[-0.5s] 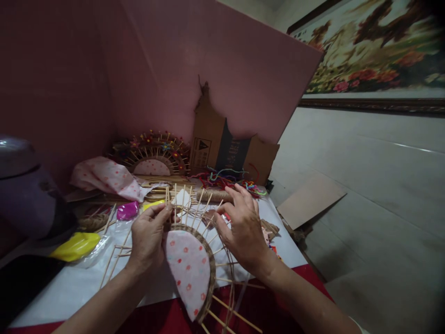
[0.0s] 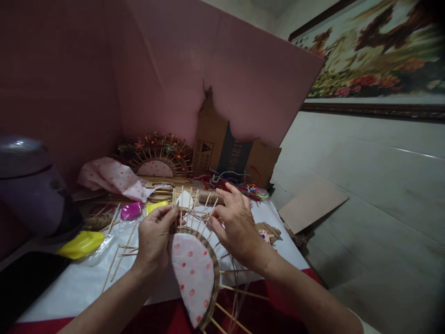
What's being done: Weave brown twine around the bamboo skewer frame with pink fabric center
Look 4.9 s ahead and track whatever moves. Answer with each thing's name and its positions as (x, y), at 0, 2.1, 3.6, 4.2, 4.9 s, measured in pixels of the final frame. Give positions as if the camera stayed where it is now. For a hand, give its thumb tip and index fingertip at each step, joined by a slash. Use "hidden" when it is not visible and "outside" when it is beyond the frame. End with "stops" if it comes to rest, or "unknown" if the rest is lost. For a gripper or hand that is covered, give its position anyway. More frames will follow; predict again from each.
bamboo skewer fan frame with pink fabric center: (197, 269) (208, 224) (239, 212) stops
brown twine strand: (205, 219) (170, 202) (194, 215) stops
left hand: (181, 208)/(177, 209) (165, 194)/(163, 195) (186, 213)/(185, 220) (184, 210)/(178, 223) (189, 214)/(187, 218)
right hand: (214, 217)/(215, 218) (188, 302)/(186, 269) (224, 219)/(222, 223) (222, 221)/(221, 224) (225, 218)/(226, 220)

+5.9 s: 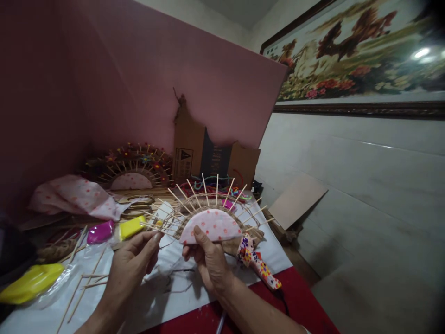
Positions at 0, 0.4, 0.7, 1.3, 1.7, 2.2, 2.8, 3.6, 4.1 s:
bamboo skewer fan frame with pink fabric center: (211, 222) (210, 226) (211, 228) (211, 229) (209, 230) (214, 228) (214, 232) stops
brown twine strand: (169, 231) (168, 234) (167, 236) (166, 233) (164, 236) (169, 237) (169, 240) (161, 242) (161, 244)
left hand: (163, 234)/(162, 241) (163, 237)/(162, 245) (160, 237)/(159, 246) (161, 238)/(162, 241) (162, 240)/(160, 241) (163, 245)/(163, 247) (161, 246)/(165, 250) (152, 242)/(155, 250) (152, 242)/(151, 248)
right hand: (198, 227)/(193, 237) (198, 230)/(192, 241) (198, 233)/(193, 242) (201, 233)/(194, 241) (200, 235)/(193, 242) (200, 235)/(197, 239) (201, 237)/(199, 240) stops

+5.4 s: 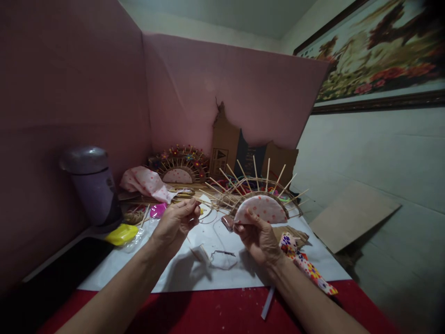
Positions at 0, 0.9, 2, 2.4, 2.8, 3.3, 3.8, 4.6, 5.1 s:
brown twine strand: (208, 208) (208, 206) (217, 221) (219, 219) (218, 220) (214, 218) (211, 215) (220, 230) (221, 226)
left hand: (197, 200)/(198, 205) (197, 204)/(198, 206) (215, 217)/(213, 221) (214, 216)/(210, 221) (213, 220)/(214, 221) (205, 211)/(207, 210) (204, 204)/(200, 202) (220, 226)/(214, 234) (216, 228)/(220, 224)

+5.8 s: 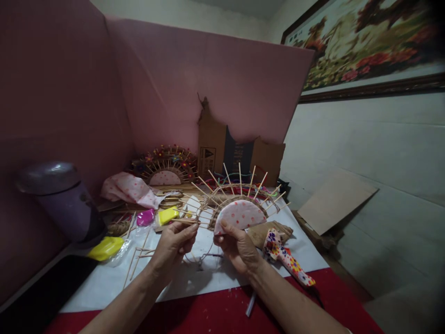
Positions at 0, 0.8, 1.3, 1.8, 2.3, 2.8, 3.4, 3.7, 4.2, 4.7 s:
left hand: (197, 225)/(195, 225) (196, 224)/(196, 225) (193, 226)/(192, 228) (194, 223)/(186, 236) (197, 222)/(186, 241) (193, 223)/(182, 244) (197, 226)/(195, 222) (197, 225)/(195, 222) (197, 225)/(197, 224) (190, 221)/(185, 225)

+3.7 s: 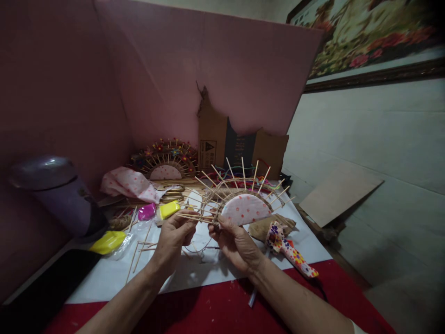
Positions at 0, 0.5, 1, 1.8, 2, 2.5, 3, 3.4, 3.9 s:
brown twine strand: (198, 226) (199, 225) (196, 222) (195, 216) (193, 218) (192, 221) (199, 229) (199, 227) (205, 225)
left hand: (198, 219)/(196, 216) (198, 219)/(198, 218) (191, 215)/(185, 219) (185, 211)/(183, 216) (186, 210)/(182, 214) (182, 212)/(178, 216) (198, 223)/(194, 224) (198, 219)/(196, 222) (203, 223)/(203, 224)
right hand: (220, 218)/(217, 217) (220, 220)/(219, 220) (223, 222)/(218, 221) (220, 219)/(214, 221) (220, 221)/(213, 221) (225, 223)/(219, 224) (222, 229)/(210, 230) (222, 224)/(212, 225) (223, 217)/(217, 213)

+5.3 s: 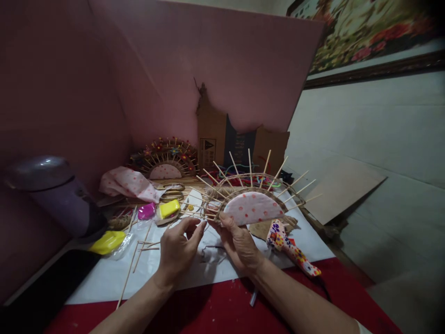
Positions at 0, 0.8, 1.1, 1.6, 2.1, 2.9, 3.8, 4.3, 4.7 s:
bamboo skewer fan frame with pink fabric center: (250, 204) (249, 205) (243, 207) (219, 204) (217, 206) (218, 209) (212, 204) stops
brown twine strand: (206, 220) (202, 217) (200, 217) (189, 211) (189, 214) (187, 215) stops
floral hot glue gun: (288, 246) (288, 246) (288, 246) (288, 246) (288, 241) (309, 215) (205, 215) stops
left hand: (205, 229)/(203, 225) (200, 217)/(203, 226) (199, 216)/(199, 224) (185, 213)/(184, 215) (183, 212)/(184, 212) (183, 213)/(184, 215) (182, 211)/(184, 218) stops
right hand: (221, 214)/(217, 209) (221, 215)/(217, 210) (217, 216)/(214, 211) (241, 252)/(240, 254) (290, 246)/(285, 238) (304, 218)/(291, 226) (198, 219)/(208, 242) stops

